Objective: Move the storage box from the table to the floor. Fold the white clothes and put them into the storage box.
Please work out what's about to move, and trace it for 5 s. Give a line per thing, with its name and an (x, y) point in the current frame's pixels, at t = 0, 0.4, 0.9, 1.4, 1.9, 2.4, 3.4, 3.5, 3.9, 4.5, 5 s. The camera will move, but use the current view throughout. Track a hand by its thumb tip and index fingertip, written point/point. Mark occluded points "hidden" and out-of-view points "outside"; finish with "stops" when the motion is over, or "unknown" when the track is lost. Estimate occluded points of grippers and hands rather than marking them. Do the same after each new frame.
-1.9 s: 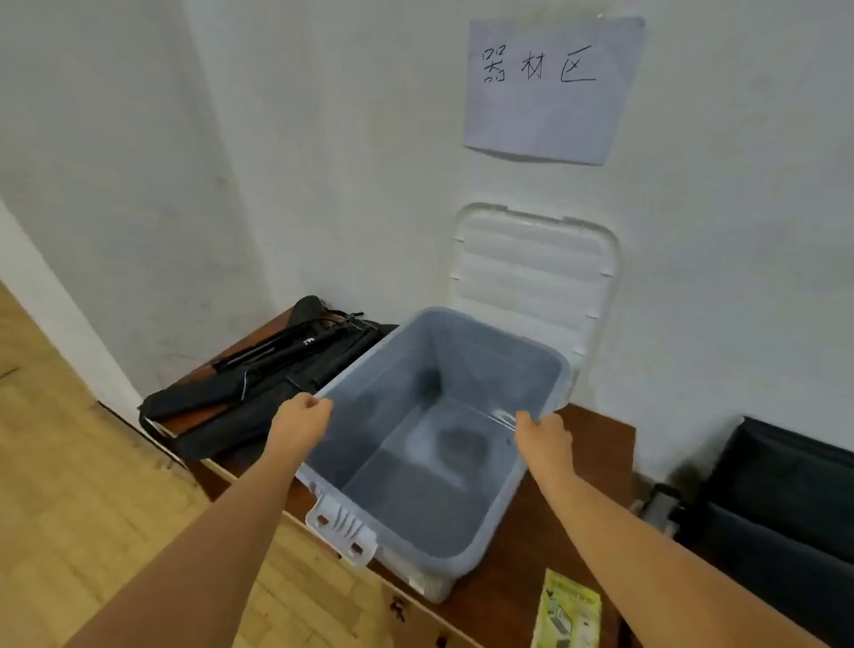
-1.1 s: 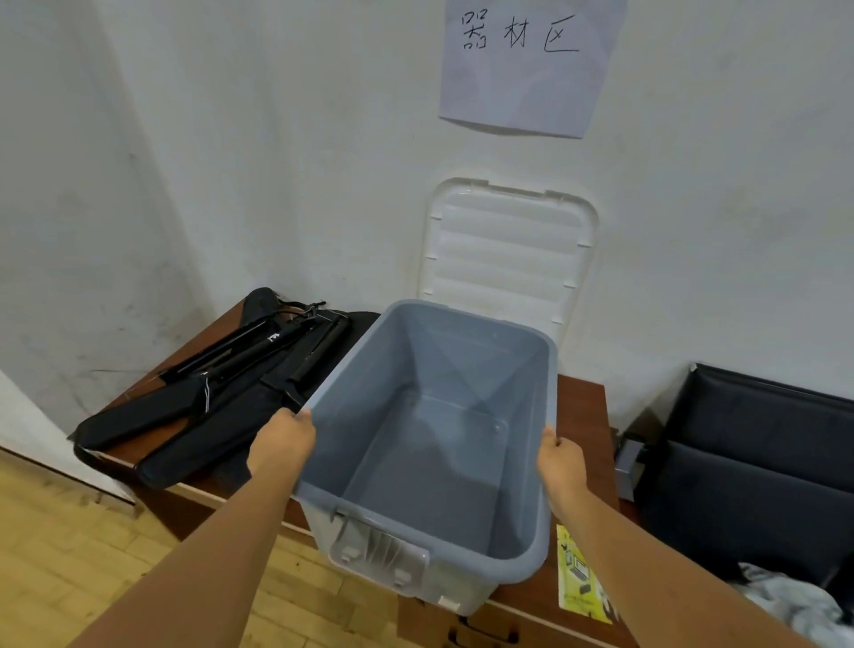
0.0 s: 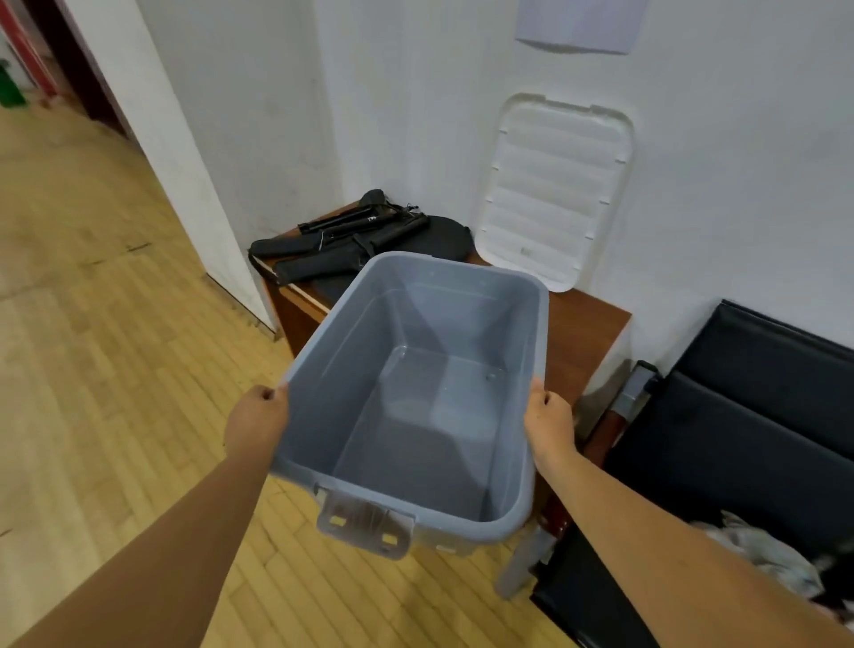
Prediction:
gray-blue plastic storage box: (416, 397) (381, 604) outside outside outside outside outside outside outside outside hidden
left hand: (279, 383)/(279, 405) (221, 551)/(222, 563) outside outside outside outside outside outside outside outside outside
right hand: (538, 378)/(523, 400) (547, 560)/(525, 583) outside outside outside outside outside outside outside outside outside

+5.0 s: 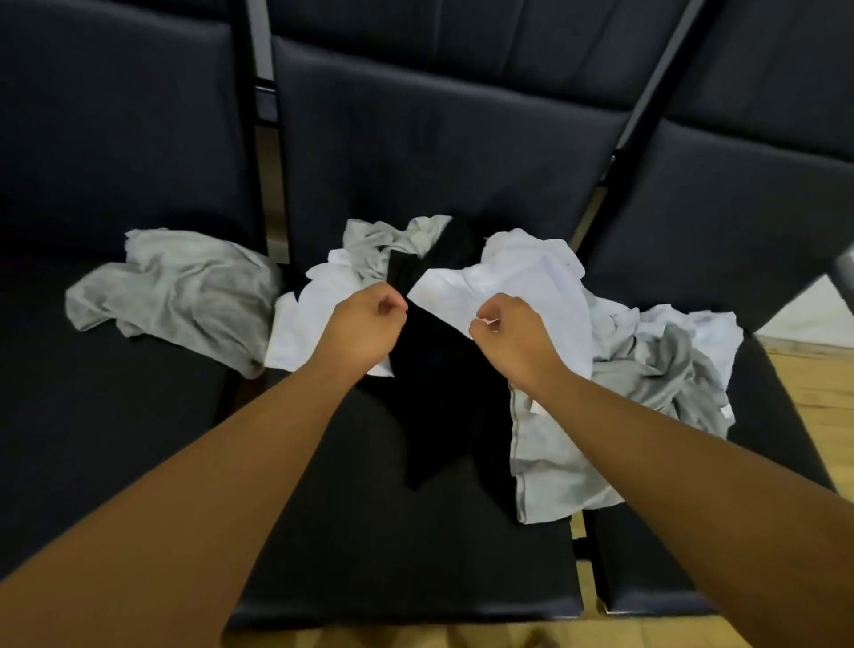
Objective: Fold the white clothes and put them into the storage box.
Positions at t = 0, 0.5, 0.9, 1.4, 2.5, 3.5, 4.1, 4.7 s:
white shirt: (527, 287) (538, 313) (535, 342) (554, 404) (531, 647) (525, 595) (425, 595) (509, 416)
left hand: (395, 312)/(410, 311) (439, 294)/(433, 291) (432, 297)/(429, 306) (462, 367)/(454, 335) (298, 614)/(352, 605) outside/(426, 625) (295, 556)/(300, 517) (331, 461)/(375, 302)
right hand: (476, 323)/(478, 321) (484, 324)/(488, 317) (509, 324)/(516, 330) (631, 393)/(620, 407) (775, 611)/(731, 563) outside/(815, 556) (564, 497)/(550, 479) (843, 322)/(788, 334)

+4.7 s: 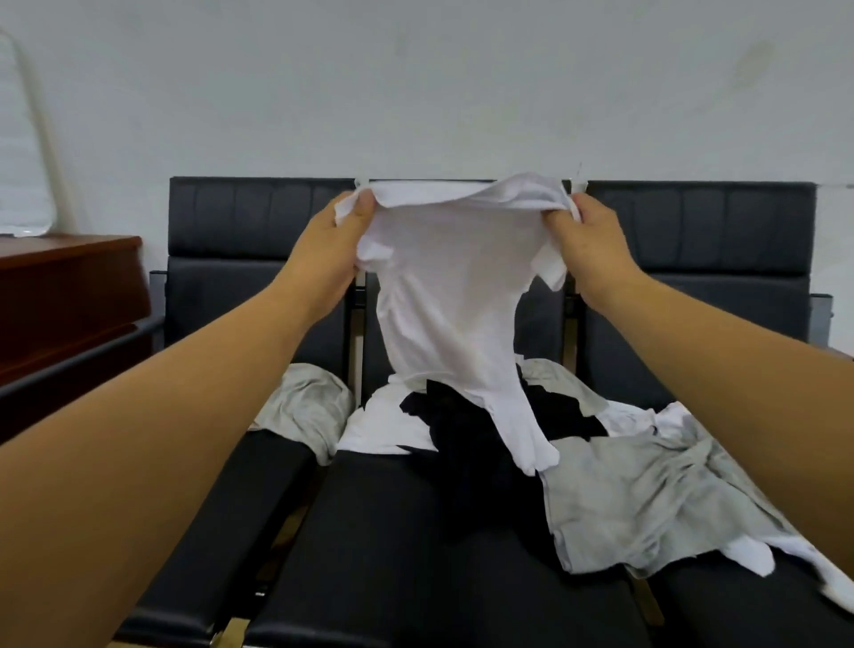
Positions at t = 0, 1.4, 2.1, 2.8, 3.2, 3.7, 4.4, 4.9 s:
white shirt: (456, 294) (462, 545) (453, 553) (443, 470) (455, 455) (461, 471) (437, 421) (432, 406)
left hand: (373, 194)/(387, 199) (407, 460)/(404, 471) (403, 467)/(413, 471) (320, 275)/(317, 279) (277, 283)/(297, 280) (290, 288)/(297, 283) (291, 280)/(296, 282) (271, 385)/(263, 394)
right hand: (547, 206)/(539, 219) (530, 442)/(535, 450) (546, 453)/(535, 456) (602, 307)/(585, 319) (654, 277)/(646, 283) (637, 317)/(634, 322) (593, 292)/(596, 287) (602, 356)/(618, 364)

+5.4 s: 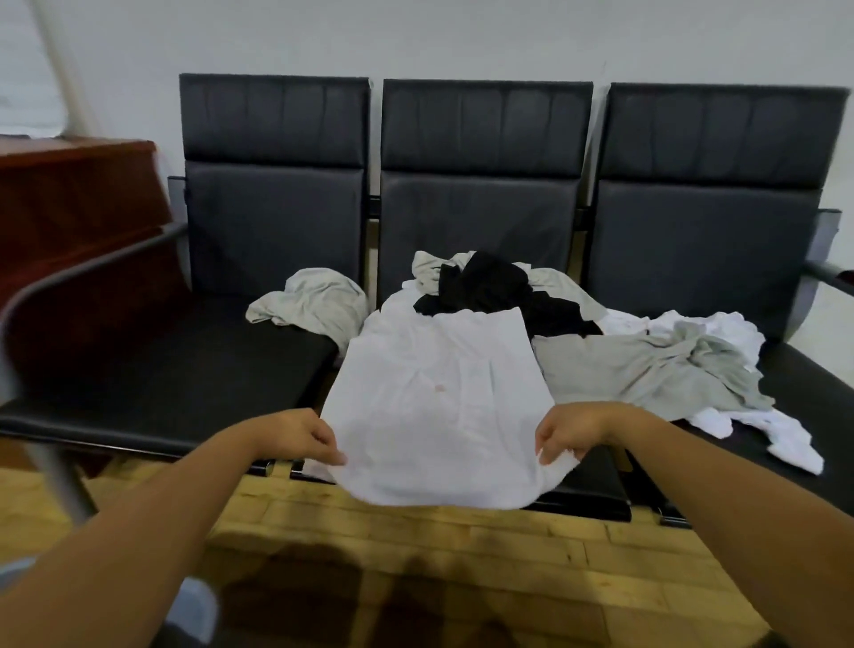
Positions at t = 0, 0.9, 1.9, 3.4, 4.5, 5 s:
white shirt: (440, 408) (447, 428) (442, 428) (443, 409) (443, 412) (404, 439)
left hand: (346, 457)/(333, 467) (357, 352)/(346, 353) (354, 322)/(347, 323) (332, 445)/(331, 444) (343, 402)/(346, 403) (323, 420)/(301, 432)
right hand: (542, 460)/(543, 461) (513, 334)/(528, 342) (497, 324)/(503, 323) (558, 439)/(556, 429) (536, 422)/(544, 422) (471, 422)/(478, 401)

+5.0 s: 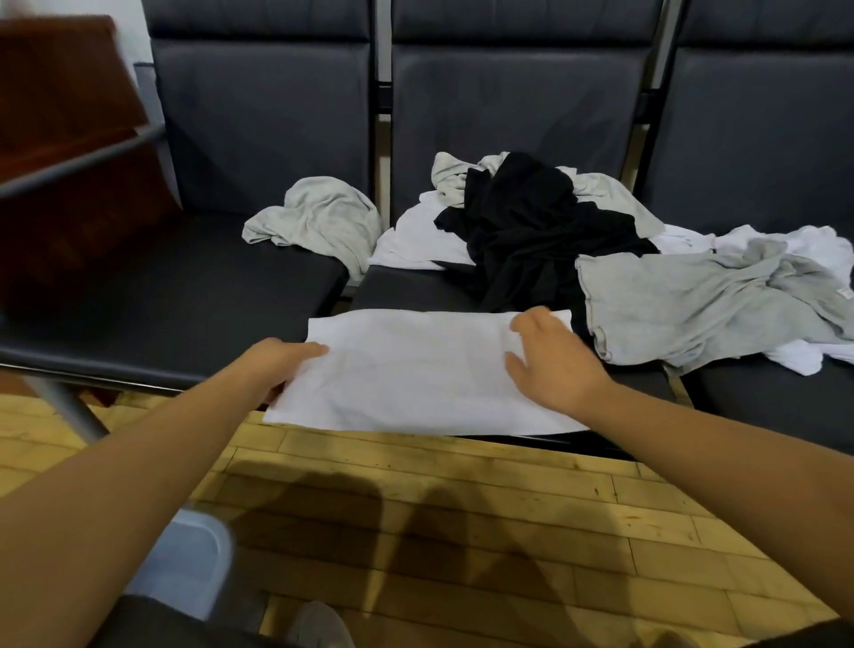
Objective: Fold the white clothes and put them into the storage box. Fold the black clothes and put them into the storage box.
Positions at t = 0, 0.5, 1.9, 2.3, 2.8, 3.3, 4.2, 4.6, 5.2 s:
white shirt: (427, 371) (423, 365) (457, 357) (230, 337) outside (80, 608) (162, 585) (243, 528) (243, 528)
left hand: (331, 350)/(307, 362) (325, 319)/(336, 324) (413, 316)/(416, 318) (183, 311)/(194, 312) outside (68, 615)/(90, 610) (128, 596)/(128, 627) (55, 474)/(60, 479) (347, 242)/(355, 247)
right hand: (508, 352)/(516, 328) (436, 382)/(435, 351) (481, 312)/(480, 312) (295, 280)/(297, 269) (8, 512)/(17, 495) (148, 547)/(163, 526) (212, 521)/(228, 517) (115, 418)/(121, 427) (450, 219)/(454, 222)

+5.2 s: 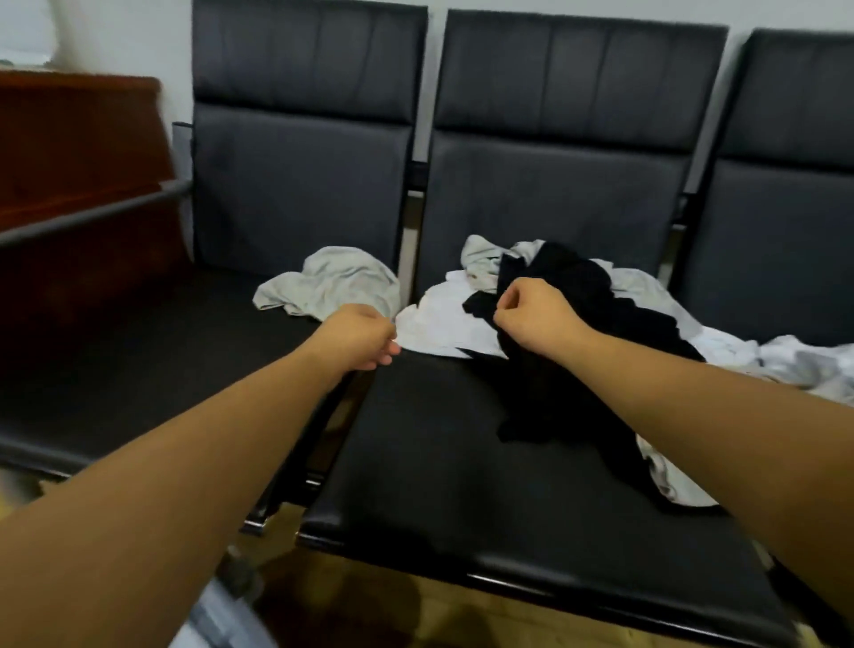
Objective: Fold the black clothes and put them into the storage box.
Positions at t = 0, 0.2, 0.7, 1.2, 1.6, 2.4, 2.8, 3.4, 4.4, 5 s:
black shirt: (567, 347) (567, 347) (587, 347) (602, 382) (595, 443) (628, 478) (596, 456) (542, 433) (620, 321) (637, 436)
left hand: (388, 333)/(396, 337) (482, 350)/(481, 359) (542, 389)/(538, 393) (535, 351)/(553, 376) (542, 457)/(534, 414) (496, 435)/(526, 406) (516, 421)/(518, 405) (427, 322)/(440, 340) (447, 82)/(444, 100) (685, 323)/(665, 303)
right hand: (504, 316)/(508, 319) (561, 350)/(580, 336) (581, 344)/(590, 352) (650, 333)/(644, 338) (606, 428)/(602, 422) (680, 510)/(703, 511) (705, 367)/(716, 382) (730, 362)/(711, 359) outside (633, 268)/(618, 281)

